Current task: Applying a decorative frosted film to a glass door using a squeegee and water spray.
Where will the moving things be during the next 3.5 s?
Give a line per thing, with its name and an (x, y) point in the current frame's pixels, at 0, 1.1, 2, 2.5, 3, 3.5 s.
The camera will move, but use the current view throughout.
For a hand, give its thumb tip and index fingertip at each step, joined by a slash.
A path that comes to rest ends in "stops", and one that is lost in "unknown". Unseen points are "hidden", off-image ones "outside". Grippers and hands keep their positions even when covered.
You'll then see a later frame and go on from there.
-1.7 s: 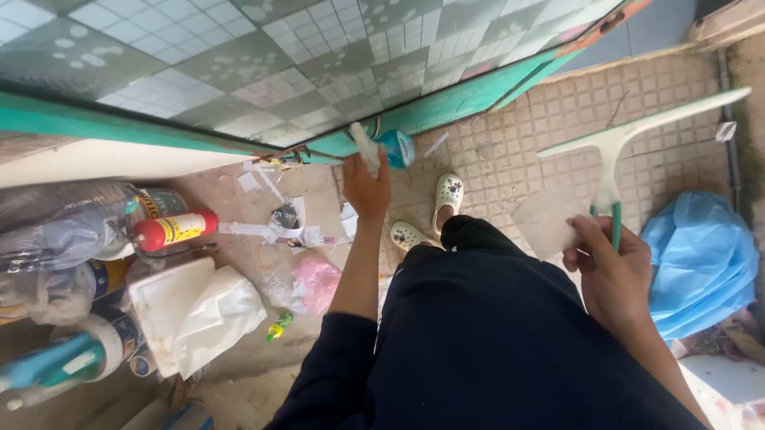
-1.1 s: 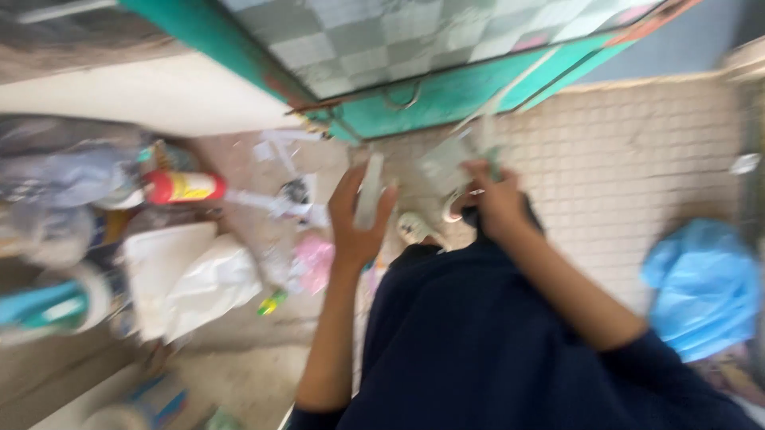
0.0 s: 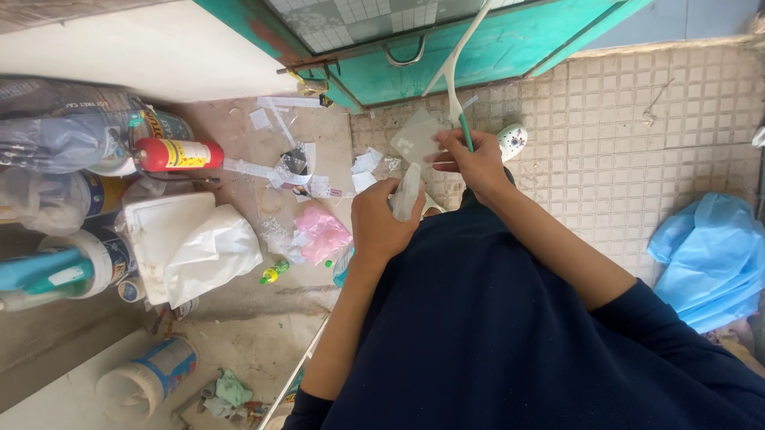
white and green squeegee: (451, 81) (442, 90) (492, 68) (612, 86) outside outside
blue spray bottle with white trigger: (388, 213) (393, 220) (401, 192) (390, 97) (398, 87) (407, 79)
small leaf-patterned frosted film piece: (420, 136) (416, 143) (453, 113) (558, 122) (650, 94) (628, 89)
left hand: (427, 188)/(409, 191) (434, 204)/(417, 196) (438, 178)/(420, 169) (418, 64)/(387, 79) (422, 75)/(403, 89) (417, 88)/(385, 67)
right hand: (436, 132)/(434, 140) (435, 134)/(427, 146) (475, 112)/(467, 119) (576, 124)/(569, 130) (687, 107)/(668, 111) (712, 79)/(685, 93)

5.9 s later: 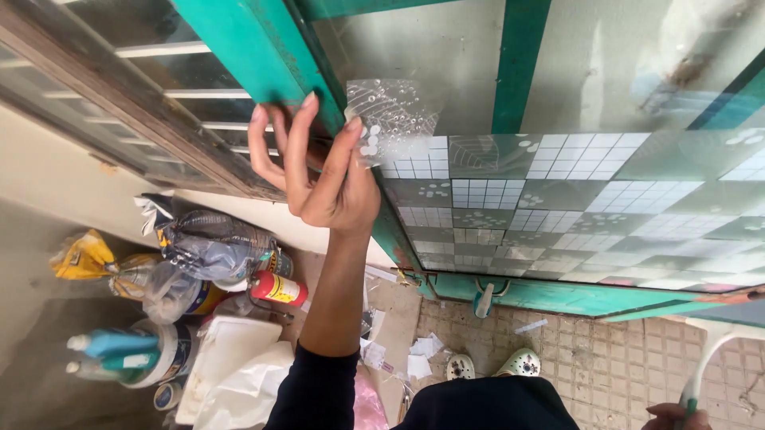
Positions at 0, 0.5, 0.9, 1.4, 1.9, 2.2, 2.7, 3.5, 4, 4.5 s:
white and green squeegee: (710, 349) (695, 343) (680, 337) (656, 329) (645, 337) (652, 350) (656, 348) (646, 349) (637, 339) (641, 342)
small leaf-patterned frosted film piece: (392, 119) (377, 103) (394, 99) (393, 95) (404, 104) stops
left hand: (347, 129)/(365, 127) (348, 101)/(363, 105) (330, 106)/(370, 102) (399, 163)/(395, 114) (439, 168)/(412, 107) (448, 166)/(415, 107) (447, 164)/(421, 110) (449, 164)/(419, 107) (453, 173)/(444, 121) (442, 168)/(441, 118)

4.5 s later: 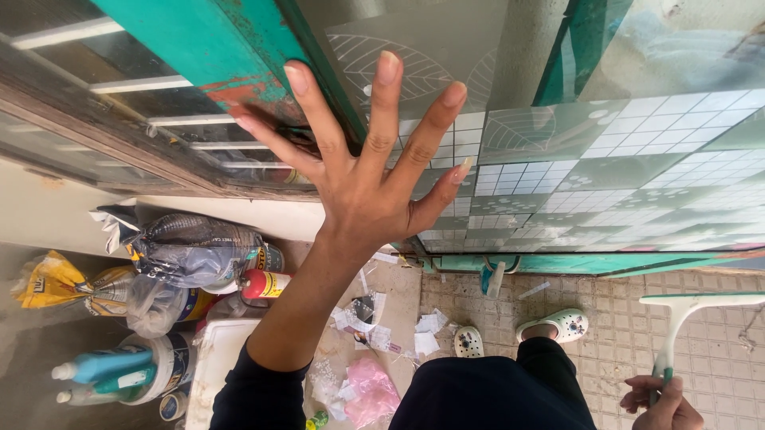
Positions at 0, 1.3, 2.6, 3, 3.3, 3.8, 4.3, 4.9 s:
white and green squeegee: (677, 318) (661, 311) hidden hidden hidden (630, 201) (600, 173) (580, 160)
small leaf-patterned frosted film piece: (418, 74) (447, 60) stops
left hand: (467, 163)/(461, 91) (416, 189)/(403, 122) (619, 366)/(594, 369) (627, 419)/(650, 406) (575, 397)/(589, 363) (526, 282)/(496, 211) (534, 237)/(505, 156) (529, 212)/(508, 136)
right hand: (682, 376)/(629, 384) (666, 367)/(618, 370) unknown

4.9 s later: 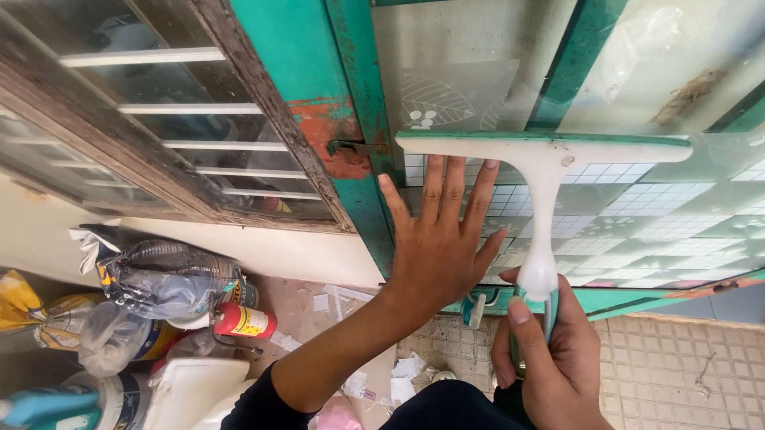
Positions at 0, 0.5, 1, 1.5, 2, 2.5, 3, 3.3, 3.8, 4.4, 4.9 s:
white and green squeegee: (545, 182) (544, 178) (505, 191) (499, 185) (575, 163) (577, 169) (516, 179) (518, 180) (546, 184) (537, 181) (537, 179)
left hand: (507, 226)/(493, 164) (520, 228)/(498, 165) (521, 226)/(476, 188) (520, 225)/(473, 188) (524, 238)/(488, 157) (501, 223)/(489, 157) (499, 220)/(475, 165) (501, 217)/(471, 164) (504, 215)/(473, 160) stops
right hand: (514, 300)/(501, 276) (520, 294)/(509, 271) (489, 309)/(481, 279) (481, 308)/(472, 275) (545, 287)/(541, 251) (540, 295)/(536, 263) (494, 293)/(497, 268) (498, 292)/(501, 262) (512, 290)/(513, 269) (510, 289)/(516, 271) (510, 275)/(507, 260)

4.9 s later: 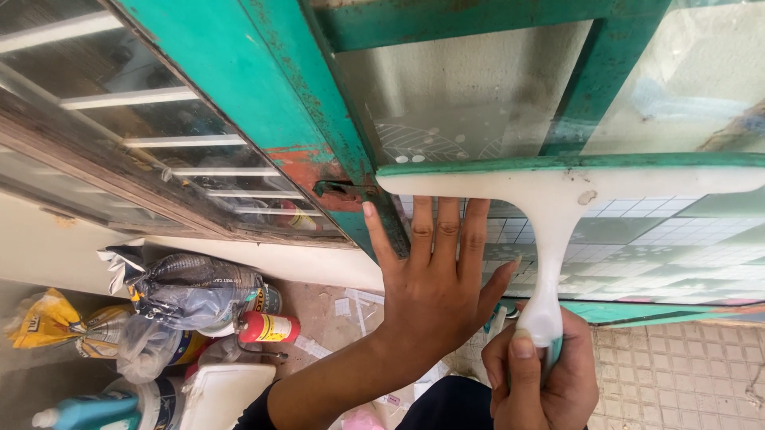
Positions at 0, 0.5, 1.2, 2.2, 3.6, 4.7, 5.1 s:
white and green squeegee: (553, 216) (561, 204) (676, 158) outside (491, 216) (562, 197) (553, 212)
left hand: (517, 256)/(480, 198) (514, 252)/(481, 186) (524, 247)/(485, 180) (537, 258)/(475, 196) (424, 136)/(105, 36) (422, 132)/(191, 60) (417, 131)/(195, 70)
right hand: (524, 330)/(522, 309) (530, 322)/(524, 300) (613, 331)/(595, 301) outside (504, 346)/(493, 325) (557, 322)/(546, 319) (545, 318)/(539, 315)

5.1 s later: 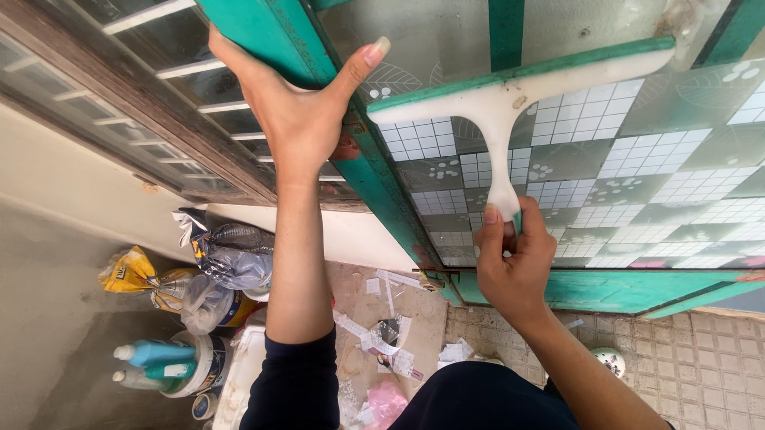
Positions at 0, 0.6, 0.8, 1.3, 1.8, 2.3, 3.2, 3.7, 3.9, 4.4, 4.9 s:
white and green squeegee: (496, 125) (491, 108) (483, 91) (497, 127) (499, 130) (495, 139) (500, 124) (514, 98) (521, 88) (536, 108) (542, 88)
left hand: (371, 46)/(233, 3) (375, 42)/(242, 4) (375, 41)/(246, 0) (371, 42)/(221, 2) (368, 50)/(210, 22) (364, 55)/(209, 36) (364, 54)/(213, 35) (372, 47)/(218, 22) (369, 39)/(215, 10) (363, 38)/(228, 1) (361, 39)/(223, 6)
right hand: (490, 212)/(490, 215) (490, 206)/(486, 212) (484, 195)/(479, 204) (490, 211)/(491, 222) (488, 206)/(485, 215) (486, 207)/(480, 217) (497, 196)/(492, 206) (514, 178)/(509, 193) (520, 169)/(513, 185) (528, 187)/(516, 199) (537, 171)/(524, 186)

